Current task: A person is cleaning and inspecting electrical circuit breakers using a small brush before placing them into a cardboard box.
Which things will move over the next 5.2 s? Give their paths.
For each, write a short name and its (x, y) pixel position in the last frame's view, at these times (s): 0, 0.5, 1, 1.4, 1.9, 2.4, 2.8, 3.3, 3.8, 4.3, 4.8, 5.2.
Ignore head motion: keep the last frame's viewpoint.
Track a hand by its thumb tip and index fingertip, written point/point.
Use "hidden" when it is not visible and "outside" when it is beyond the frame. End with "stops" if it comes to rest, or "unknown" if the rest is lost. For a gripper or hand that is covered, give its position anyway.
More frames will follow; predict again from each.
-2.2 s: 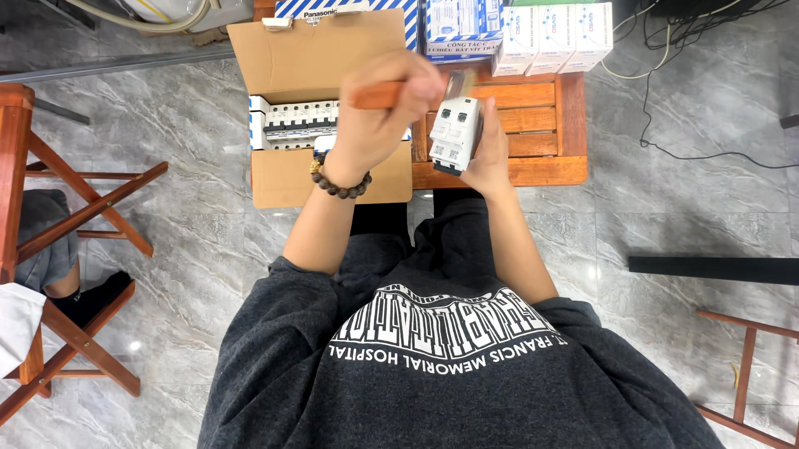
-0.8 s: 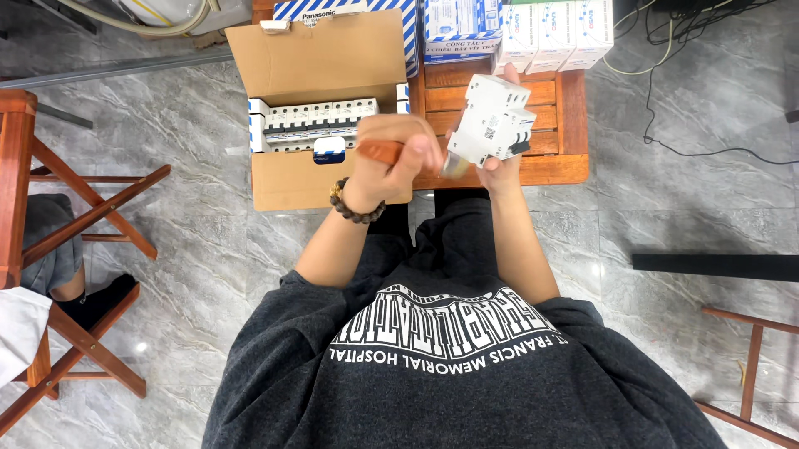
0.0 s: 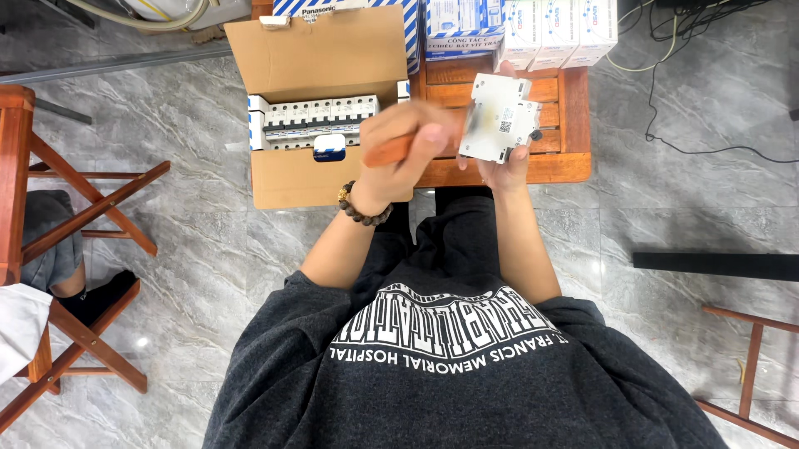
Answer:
white circuit breaker: (498, 118) (490, 120) (500, 113) (497, 110) (502, 98) (515, 103) (512, 108) (520, 102) (529, 107) stops
small brush with orange handle: (431, 137) (455, 133) (436, 156) (420, 143) (466, 160) (460, 165) (454, 159) (451, 173) (448, 167) (452, 153) stops
left hand: (436, 126)/(445, 151) (467, 141)/(470, 146) (456, 135)/(441, 162) (442, 122)/(433, 152) (488, 167)/(473, 168) (467, 155)/(463, 169) (467, 155)/(473, 168) (459, 158)/(462, 184) (462, 149)/(464, 173) (461, 147)/(465, 174) (460, 139)/(462, 161) (462, 132)/(466, 162)
right hand: (524, 151)/(506, 65) (543, 145)/(491, 68) (555, 125)/(496, 83) (550, 116)/(488, 88) (524, 97)/(499, 89) (524, 98)/(513, 83) (516, 100)/(510, 87) (547, 105)/(530, 81) (567, 133)/(576, 79) (564, 111)/(585, 77) (555, 116)/(587, 76) (543, 132)/(584, 81)

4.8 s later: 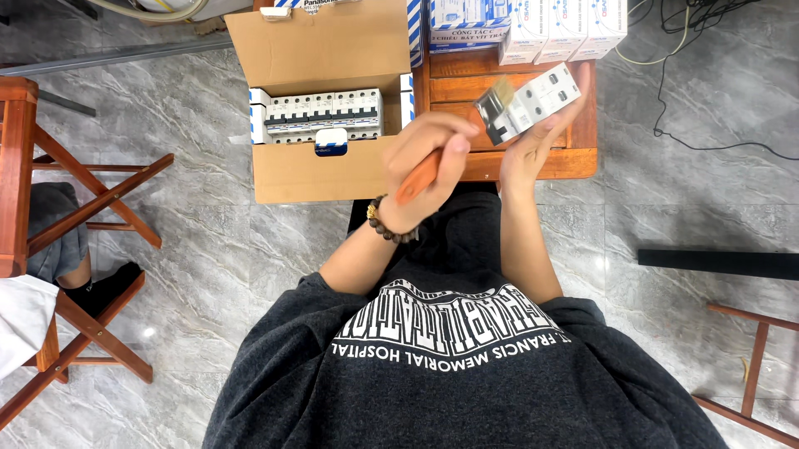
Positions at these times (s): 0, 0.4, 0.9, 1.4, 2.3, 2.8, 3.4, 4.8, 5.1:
white circuit breaker: (534, 104) (536, 106) (504, 117) (505, 113) (514, 111) (530, 114) (524, 110) (521, 119) (518, 116)
small brush with orange handle: (454, 141) (454, 148) (423, 148) (461, 185) (461, 179) (447, 177) (464, 175) (462, 149) (476, 170)
left hand: (464, 138)/(466, 160) (466, 131)/(470, 162) (429, 122)/(435, 155) (480, 181)/(466, 191) (473, 180)/(462, 193) (460, 173)/(459, 185) (471, 182)/(478, 180) (469, 153)/(465, 174) (485, 154)/(479, 171)
right hand: (562, 114)/(596, 72) (549, 130)/(593, 77) (539, 96)/(490, 93) (541, 94)/(491, 105) (535, 96)/(494, 98) (584, 96)/(528, 77) (578, 94)/(538, 64) (580, 96)/(535, 66) (576, 96)/(528, 69)

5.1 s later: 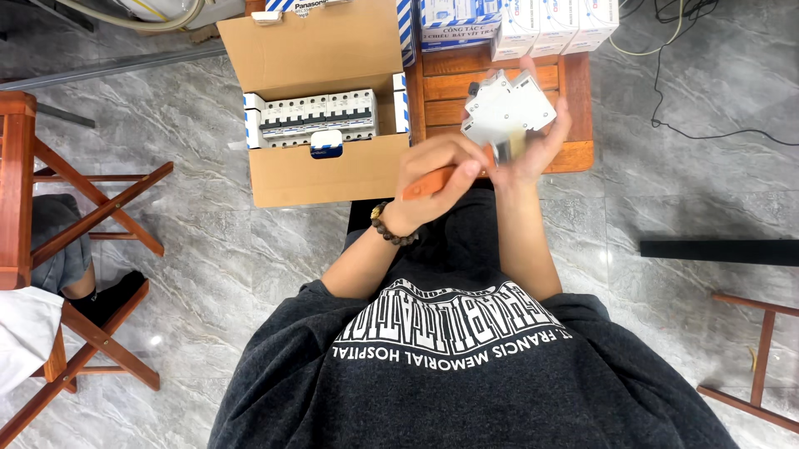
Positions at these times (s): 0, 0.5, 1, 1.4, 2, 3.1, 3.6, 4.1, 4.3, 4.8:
white circuit breaker: (508, 111) (500, 112) (501, 110) (520, 112) (497, 118) (487, 124) (501, 118) (479, 115) (485, 123) (505, 134)
small brush with orange handle: (467, 166) (477, 168) (486, 160) (442, 172) (444, 148) (422, 152) (448, 139) (444, 141) (446, 145) (414, 179)
left hand: (475, 150)/(470, 167) (489, 163)/(482, 173) (497, 159)/(491, 169) (453, 155)/(452, 175) (444, 140)/(452, 152) (420, 138)/(429, 169) (469, 141)/(446, 125) (477, 160)/(453, 126) (475, 157)/(469, 134) (415, 141)/(437, 155)
right hand: (563, 89)/(516, 64) (553, 87)/(515, 67) (566, 98)/(520, 71) (581, 89)/(532, 61) (479, 137)/(502, 84) (466, 143)/(485, 95) (504, 102)/(510, 78) (529, 97)/(486, 75) (518, 106)/(468, 87) (549, 94)/(485, 106)

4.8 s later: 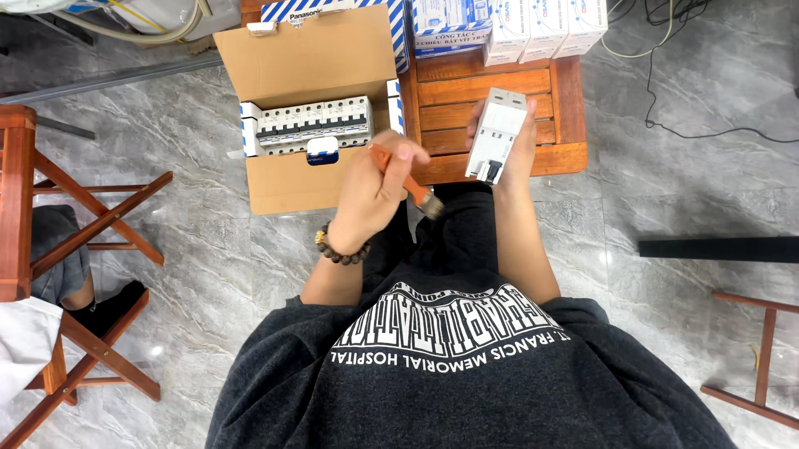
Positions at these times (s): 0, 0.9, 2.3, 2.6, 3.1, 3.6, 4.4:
white circuit breaker: (497, 136) (488, 132) (512, 117) (512, 118) (501, 120) (493, 121) (486, 112)
small brush with orange handle: (407, 182) (437, 175) (441, 181) (445, 175) (449, 177) (452, 157) (433, 144)
left hand: (406, 144)/(430, 158) (458, 175)/(458, 187) (438, 190)/(450, 196) (455, 180)/(454, 186) (445, 191)/(453, 196) (470, 151)/(455, 125) (455, 139)/(451, 156)
right hand: (539, 96)/(476, 108) (523, 97)/(491, 99) (553, 85)/(504, 88) (552, 89)/(502, 93) (543, 89)/(500, 85) (536, 88)/(500, 85) (539, 89)/(466, 80)

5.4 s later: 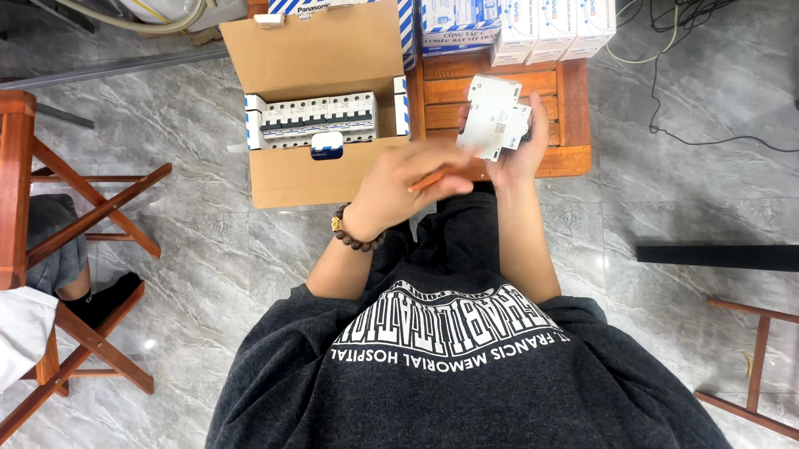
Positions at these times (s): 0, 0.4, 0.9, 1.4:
small brush with orange handle: (454, 163) (434, 161) (448, 156) (475, 151)
left hand: (470, 178)/(468, 155) (449, 151)/(456, 164) (451, 151)/(461, 167) (470, 155)/(481, 168)

